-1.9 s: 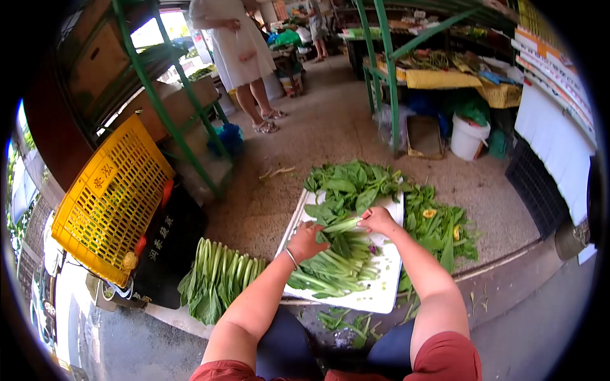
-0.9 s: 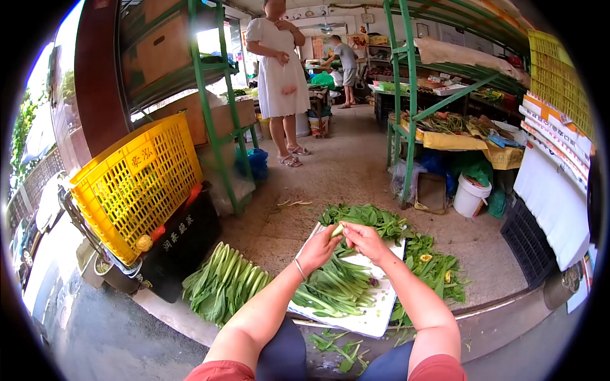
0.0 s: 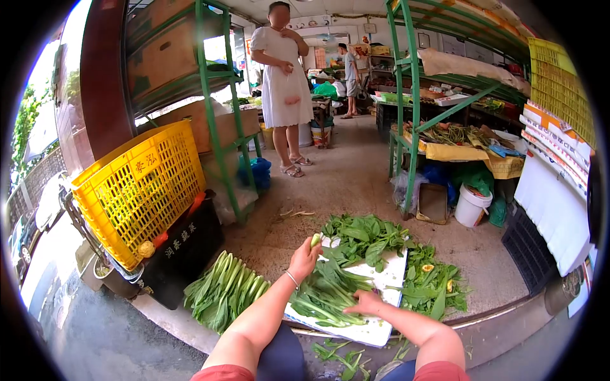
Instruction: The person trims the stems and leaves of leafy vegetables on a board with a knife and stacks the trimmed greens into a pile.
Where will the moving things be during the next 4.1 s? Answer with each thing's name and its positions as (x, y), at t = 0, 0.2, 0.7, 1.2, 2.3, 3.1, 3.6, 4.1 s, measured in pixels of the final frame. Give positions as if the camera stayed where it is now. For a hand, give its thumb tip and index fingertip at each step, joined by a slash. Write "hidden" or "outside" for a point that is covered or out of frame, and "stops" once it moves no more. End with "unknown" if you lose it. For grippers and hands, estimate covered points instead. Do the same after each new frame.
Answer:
small knife with green handle: hidden hidden (365, 266) (378, 232) (380, 239) (360, 240) (372, 252) (359, 275)
bunch of leafy green stalks: (311, 257) (310, 256) (321, 267) (345, 256) (348, 268) (332, 272) (313, 269) (209, 282)
left hand: (317, 246)/(318, 239) (316, 244)/(316, 242) (332, 273)/(331, 263) (354, 253)/(350, 240) (352, 252)/(353, 245) (360, 266)/(351, 231) (339, 255)/(339, 236) (240, 280)/(231, 261)
right hand: (345, 312)/(357, 297) (349, 309)/(356, 296) (358, 279)/(365, 271) (366, 233)/(362, 237) (365, 236)/(364, 234) (340, 245)/(344, 243) (375, 223)/(359, 226) (349, 249)/(347, 252)

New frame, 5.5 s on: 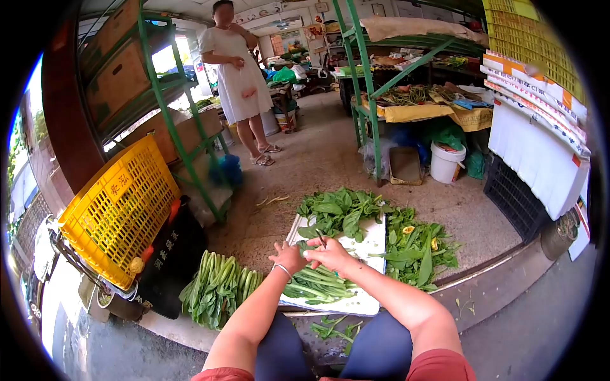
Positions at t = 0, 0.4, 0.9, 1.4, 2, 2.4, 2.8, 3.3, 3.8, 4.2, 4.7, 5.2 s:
small knife with green handle: (322, 241) (311, 251) hidden hidden hidden hidden hidden hidden hidden hidden hidden (336, 238)
bunch of leafy green stalks: hidden hidden hidden hidden (322, 246) (306, 226) (304, 248) (297, 254) (285, 257) (278, 259) (309, 245) (302, 253)
left hand: (309, 264)/(298, 247) (321, 256)/(309, 250) (311, 263)/(302, 257) (291, 265)/(281, 252) (307, 261)/(299, 249) (313, 225)/(309, 211) (313, 227)/(315, 236) (307, 231)/(310, 239) (304, 240)/(301, 239) (292, 244)/(290, 248) (311, 242)/(308, 224) (309, 232)/(307, 230)
right hand: (304, 252)/(307, 244) (308, 261)/(313, 256) (303, 278)/(299, 270) (360, 241)/(357, 239) (347, 238)/(349, 239) (317, 218)/(321, 219) (319, 218)/(311, 220) (309, 230)/(303, 225) (339, 267)/(349, 264) (343, 268)/(347, 262) (326, 231)/(330, 230) (318, 214)/(314, 220)

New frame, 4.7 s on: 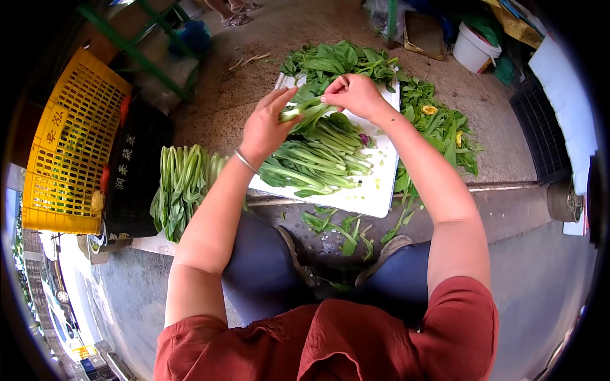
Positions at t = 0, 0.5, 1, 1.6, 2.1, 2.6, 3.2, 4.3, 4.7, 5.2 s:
small knife with green handle: hidden (342, 112) hidden hidden hidden hidden hidden (321, 78) (324, 67) (325, 88)
bunch of leafy green stalks: (297, 120) (286, 134) (281, 131) (283, 137) (249, 131) (258, 132) (262, 154) (282, 131) (282, 130) (275, 127)
left hand: (301, 115)/(295, 87) (297, 101)/(293, 97) (293, 104)/(291, 100) (299, 111)/(297, 109) (257, 99)/(242, 100) (267, 107)/(253, 101) (275, 127)/(271, 117) (302, 106)/(296, 76) (296, 100)/(287, 94) (286, 94)/(275, 84)
right hand: (323, 99)/(330, 97) (312, 72)/(305, 81) (320, 87)/(314, 82) (296, 93)/(288, 84) (348, 136)/(356, 131) (351, 139)/(353, 131) (337, 136)/(342, 134) (301, 96)/(295, 87) (303, 72)/(299, 73) (285, 89)/(280, 76)

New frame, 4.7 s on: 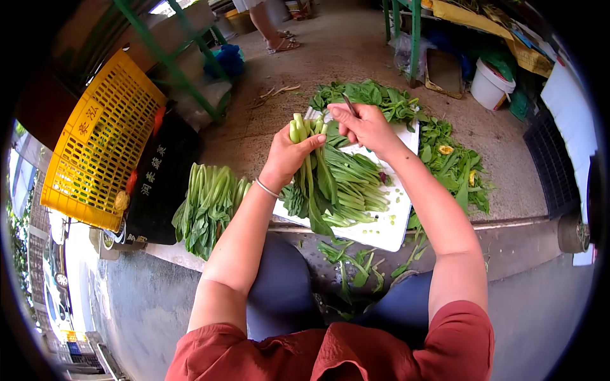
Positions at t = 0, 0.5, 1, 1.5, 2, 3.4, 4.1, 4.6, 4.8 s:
small knife with green handle: (352, 110) (351, 130) (351, 151) (362, 150) (343, 137) (334, 116) (387, 133) (410, 143) (417, 146)
bunch of leafy green stalks: (311, 164) (300, 161) (306, 167) (306, 171) (299, 186) (288, 178) (163, 200) (180, 207) (180, 209)
left hand: (325, 138)/(317, 131) (316, 131)/(308, 121) (322, 138)/(321, 131) (323, 141)/(319, 133) (325, 157)/(327, 150) (334, 165)/(310, 124) (188, 186)/(179, 173) (225, 190)/(195, 174) (221, 193)/(192, 177)
right hand: (333, 114)/(329, 113) (317, 128)/(312, 114) (328, 126)/(315, 118) (339, 121)/(335, 121) (320, 136)/(317, 136) (312, 118)/(314, 122) (432, 150)/(435, 151) (424, 155)/(425, 157) (418, 157)/(419, 153)

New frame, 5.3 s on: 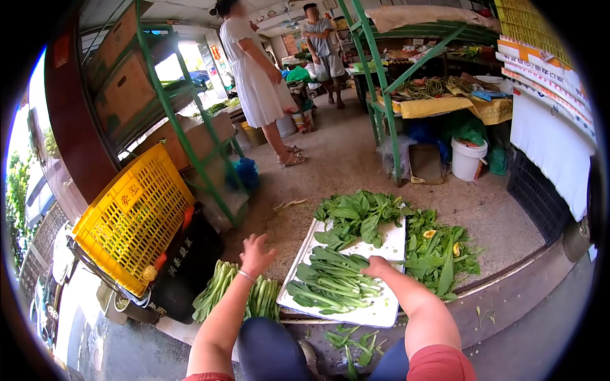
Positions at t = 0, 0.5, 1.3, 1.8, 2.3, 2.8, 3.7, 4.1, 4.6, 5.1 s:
small knife with green handle: hidden hidden (371, 235) (359, 234) (377, 246) (370, 235) hidden hidden (351, 228) hidden
bunch of leafy green stalks: hidden hidden (344, 246) (321, 252) (317, 251) (317, 252) (306, 247) (308, 252) (320, 254) (312, 265)
left hand: (277, 253)/(264, 236) (304, 270)/(298, 258) (351, 248)/(353, 231) (328, 230)/(332, 231) (323, 228)/(323, 232) (328, 242)/(330, 234) (317, 236)/(315, 235) (322, 243)/(316, 238) (334, 245)/(331, 238) (326, 246)/(328, 244)
right hand: (362, 269)/(368, 263) (386, 256)/(389, 256) (358, 243)/(363, 244) (345, 216)/(341, 217) (356, 230)/(357, 234) (358, 236)/(360, 237) (361, 267)/(372, 264) (365, 252)/(369, 248) (335, 231)/(339, 234) (330, 235)/(326, 232)

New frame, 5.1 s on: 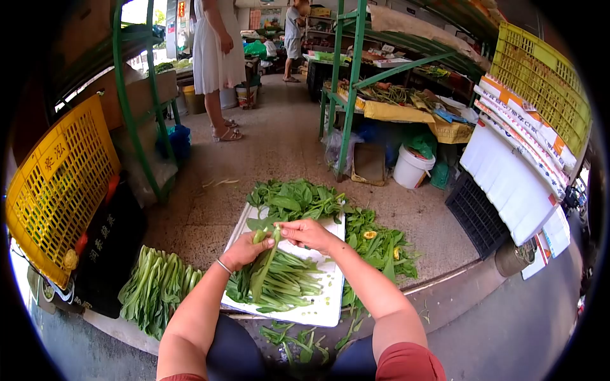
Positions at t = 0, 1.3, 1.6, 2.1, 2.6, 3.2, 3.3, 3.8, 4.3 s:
small knife with green handle: hidden hidden (340, 238) (322, 265) (331, 251) (305, 253) (306, 254) hidden hidden
bunch of leafy green stalks: (257, 262) (238, 262) (247, 266) (242, 267) (239, 265) (240, 264) (238, 263) (243, 252) (263, 252)
long light-green leaf: hidden (323, 287) (325, 258) (387, 273) (387, 273) (387, 273) (387, 273) hidden hidden
left hand: (274, 242)/(274, 239) (256, 239)/(255, 235) (268, 247)/(267, 242) (263, 250)/(264, 245) (260, 250)/(258, 247) (261, 251)/(259, 248) (258, 251)/(256, 247) (259, 243)/(256, 234) (285, 248)/(277, 218)
right hand: (282, 231)/(274, 226) (312, 259)/(314, 257) (321, 229)/(324, 228) (325, 277)/(330, 270) (333, 264)/(334, 263) (303, 267)/(310, 260) (306, 266)/(310, 260) (306, 225)/(309, 223) (286, 221)/(288, 219)

